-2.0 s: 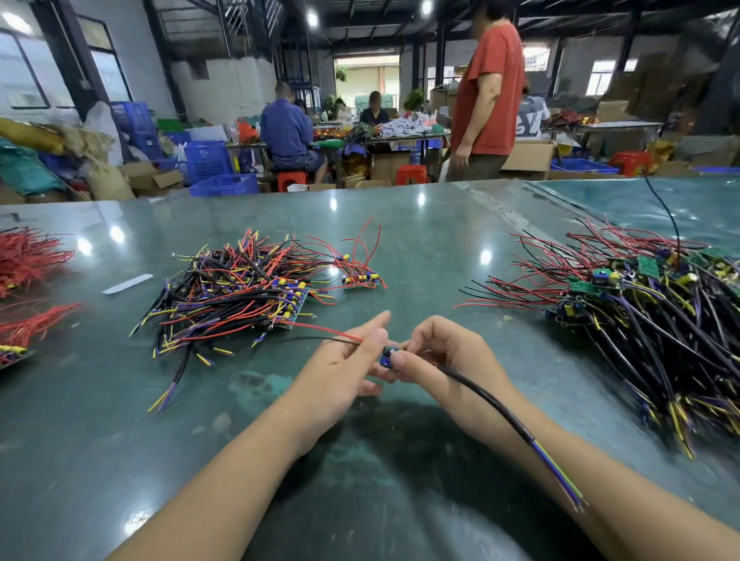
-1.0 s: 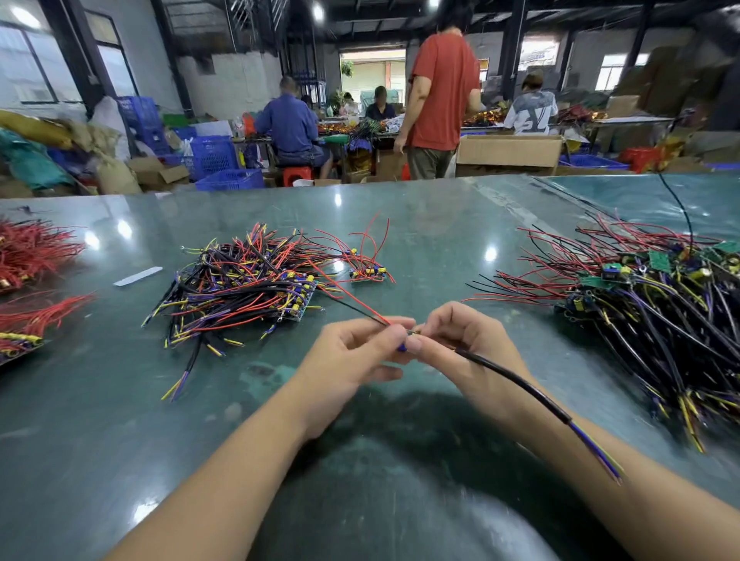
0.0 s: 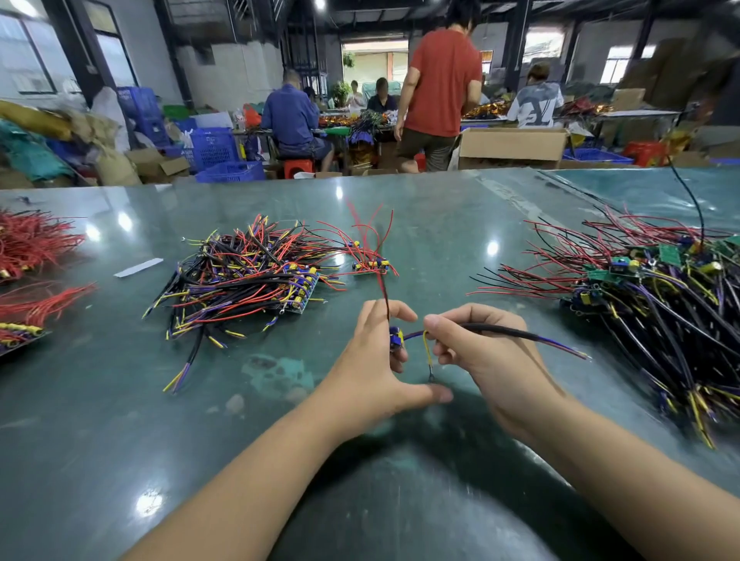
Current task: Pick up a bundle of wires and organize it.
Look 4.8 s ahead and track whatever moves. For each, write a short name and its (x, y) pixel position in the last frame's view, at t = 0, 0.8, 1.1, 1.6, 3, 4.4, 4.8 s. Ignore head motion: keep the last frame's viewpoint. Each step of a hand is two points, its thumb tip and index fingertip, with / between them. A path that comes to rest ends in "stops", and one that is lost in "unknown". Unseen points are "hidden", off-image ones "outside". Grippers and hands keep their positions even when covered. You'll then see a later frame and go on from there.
small circuit board with black cable and red wires: (399, 338) (395, 332) (407, 323) (407, 322) (381, 311) (386, 334) (398, 301)
left hand: (451, 389)/(417, 320) (394, 296)/(397, 321) (405, 320)/(397, 309) (408, 331)/(420, 309) (379, 311)/(373, 308) (384, 322)/(392, 312) (404, 306)/(386, 289)
right hand: (426, 320)/(428, 331) (436, 322)/(436, 323) (451, 309)/(448, 306) (446, 306)/(441, 306) (508, 275)/(470, 294) (413, 348)/(418, 362) (442, 312)/(433, 314)

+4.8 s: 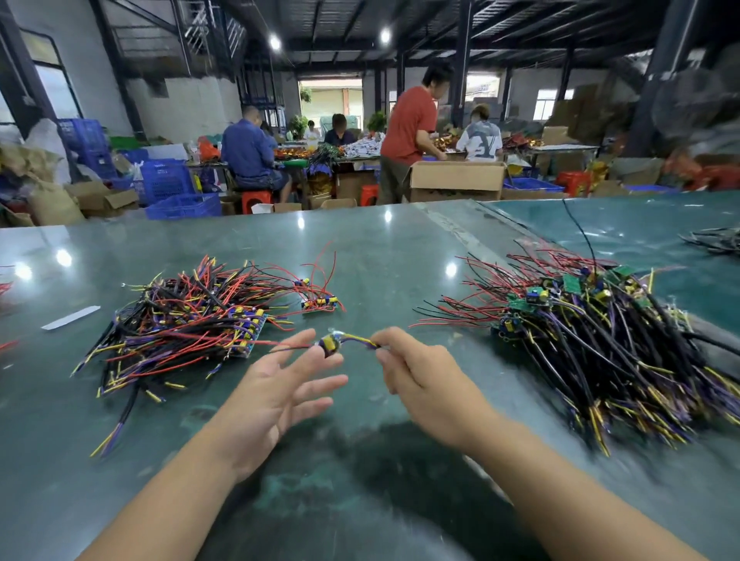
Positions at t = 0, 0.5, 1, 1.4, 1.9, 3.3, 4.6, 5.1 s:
small circuit board with black cable and red wires: (333, 342) (578, 281) hidden hidden hidden hidden hidden hidden
wire bundle with blue and yellow circuit board: (231, 332) (231, 332) (231, 332) (232, 326) (340, 372) (343, 362) (342, 372) (365, 358)
left hand: (332, 350)/(325, 330) (313, 351)/(312, 330) (232, 364)/(219, 345) (223, 323)/(223, 325) (318, 345)/(322, 342) (317, 378)/(352, 359) (328, 383)/(345, 362) (309, 392)/(318, 380)
right hand: (375, 350)/(367, 353) (585, 307)/(595, 283) (366, 377)/(363, 382) (374, 359)/(364, 365) (377, 355)/(364, 379) (373, 360)/(366, 336) (376, 363)/(353, 360) (380, 357)/(373, 352)

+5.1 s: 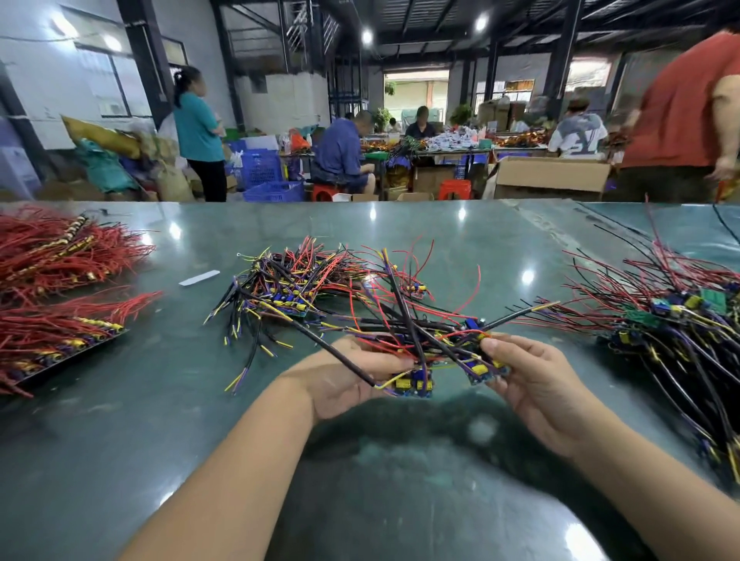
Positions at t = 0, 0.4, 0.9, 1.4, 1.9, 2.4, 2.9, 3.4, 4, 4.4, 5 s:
wire bundle with blue and yellow circuit board: (465, 347) (486, 343) (536, 318) (513, 324) (498, 330) (503, 349) (474, 363) (457, 372) (461, 364) (461, 367) (477, 361)
cluster of circuit boards with black and red wires: (409, 379) (407, 379) (362, 329) (298, 292) (302, 315) (313, 323) stops
left hand: (409, 370)/(423, 359) (404, 368)/(423, 350) (363, 325)/(370, 315) (274, 283)/(293, 278) (250, 290)/(262, 295) (297, 276)/(320, 264) (394, 318)/(413, 318) (443, 374)/(460, 368) (449, 355)/(462, 347) (445, 359)/(461, 351) (444, 352)/(464, 347)
right hand: (484, 347)/(473, 342) (489, 335)/(486, 334) (546, 318)/(549, 316) (526, 320)/(525, 318) (511, 326)/(507, 325) (515, 329)/(515, 329) (479, 346)/(473, 349) (461, 350)/(463, 346) (480, 345)/(465, 348) (479, 351)/(461, 351) (482, 347)/(452, 346)

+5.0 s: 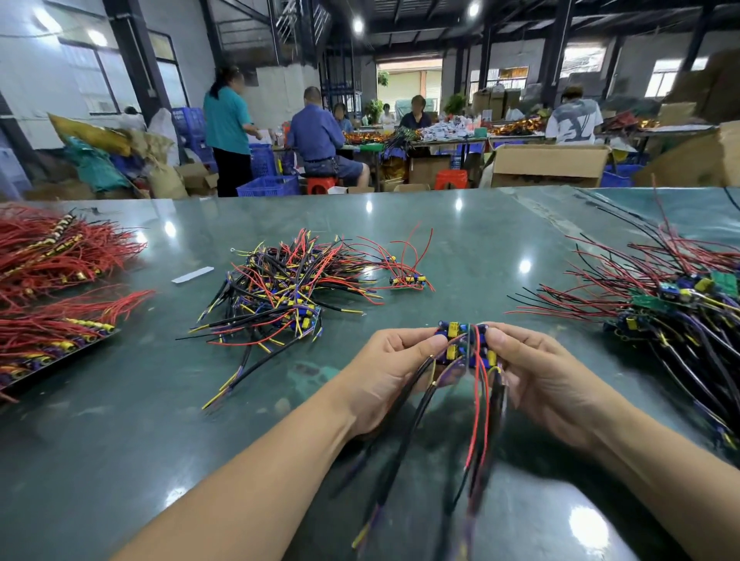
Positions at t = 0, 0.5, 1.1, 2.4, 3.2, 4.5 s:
wire bundle with blue and yellow circuit board: (481, 353) (493, 347) (537, 311) (457, 350) (495, 328) (464, 383)
pair of circuit boards with black and red wires: (452, 345) (288, 301) (292, 309) stops
left hand: (447, 344)/(467, 338) (297, 296)/(297, 295) (398, 330)/(419, 325) (443, 355)/(450, 340) (409, 325)/(417, 326) (388, 286)/(404, 332)
right hand: (486, 338)/(455, 338) (500, 328)/(485, 328) (550, 300)/(541, 307) (452, 354)/(448, 355) (497, 322)/(491, 323) (456, 369)/(463, 375)

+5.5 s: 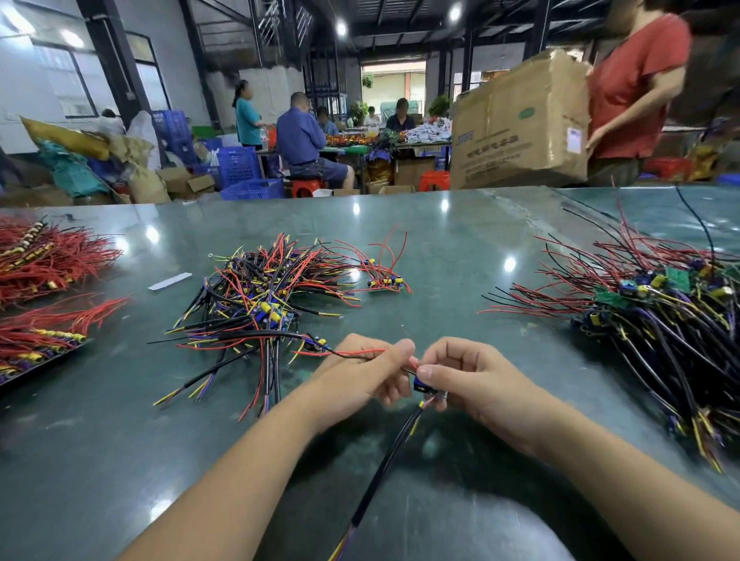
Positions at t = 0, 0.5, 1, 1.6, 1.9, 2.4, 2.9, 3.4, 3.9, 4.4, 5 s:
wire bundle with blue and yellow circuit board: (425, 385) (432, 389) (438, 436) (432, 369) (413, 344) (403, 346) (397, 351) (393, 344) (396, 347) (396, 350) (410, 364)
left hand: (412, 342)/(420, 373) (355, 298)/(357, 367) (357, 307)/(363, 363) (427, 349)/(443, 355) (404, 340)/(415, 333) (392, 335)/(406, 335) (388, 340)/(407, 339) (380, 332)/(402, 337) (393, 331)/(403, 335) (422, 347)/(422, 339) (409, 354)/(418, 353)
right hand: (415, 375)/(420, 377) (422, 381)/(422, 383) (431, 431)/(421, 425) (428, 352)/(420, 341) (426, 360)/(421, 340) (443, 368)/(435, 347) (438, 365)/(429, 366) (433, 362)/(419, 362) (427, 352)/(427, 372) (430, 346)/(443, 372) (420, 368)/(429, 381)

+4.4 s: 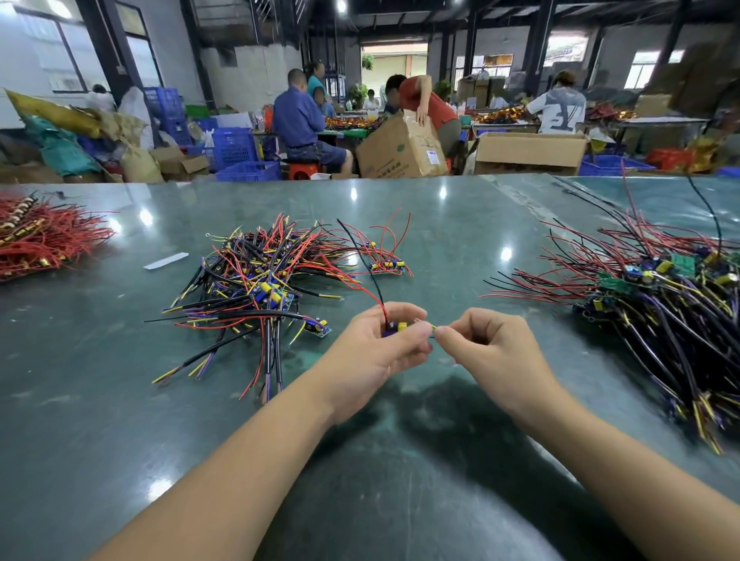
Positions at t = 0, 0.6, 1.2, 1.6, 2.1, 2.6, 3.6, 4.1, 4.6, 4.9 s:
wire bundle with blue and yellow circuit board: (400, 331) (414, 346) (407, 333) (398, 323) (387, 316) (387, 319) (693, 254) (673, 254) (671, 248) (671, 248)
small circuit board with black cable and red wires: (317, 327) (317, 327) (317, 327) (317, 327) (317, 327) (317, 327) (317, 327) (317, 327) (320, 321) (401, 322)
left hand: (427, 328)/(426, 320) (413, 334)/(423, 333) (402, 326)/(414, 324) (388, 317)/(396, 315) (376, 312)/(385, 308) (377, 313)/(380, 312) (387, 304)/(387, 280) (303, 282)/(311, 260) (308, 316)/(322, 316) (392, 330)/(396, 322)
right hand: (435, 327)/(448, 353) (425, 348)/(435, 361) (431, 331)/(446, 361) (459, 313)/(482, 354) (454, 313)/(506, 341) (430, 333)/(447, 319) outside (681, 275)/(694, 275) (471, 326)/(458, 314) (406, 352)/(405, 309)

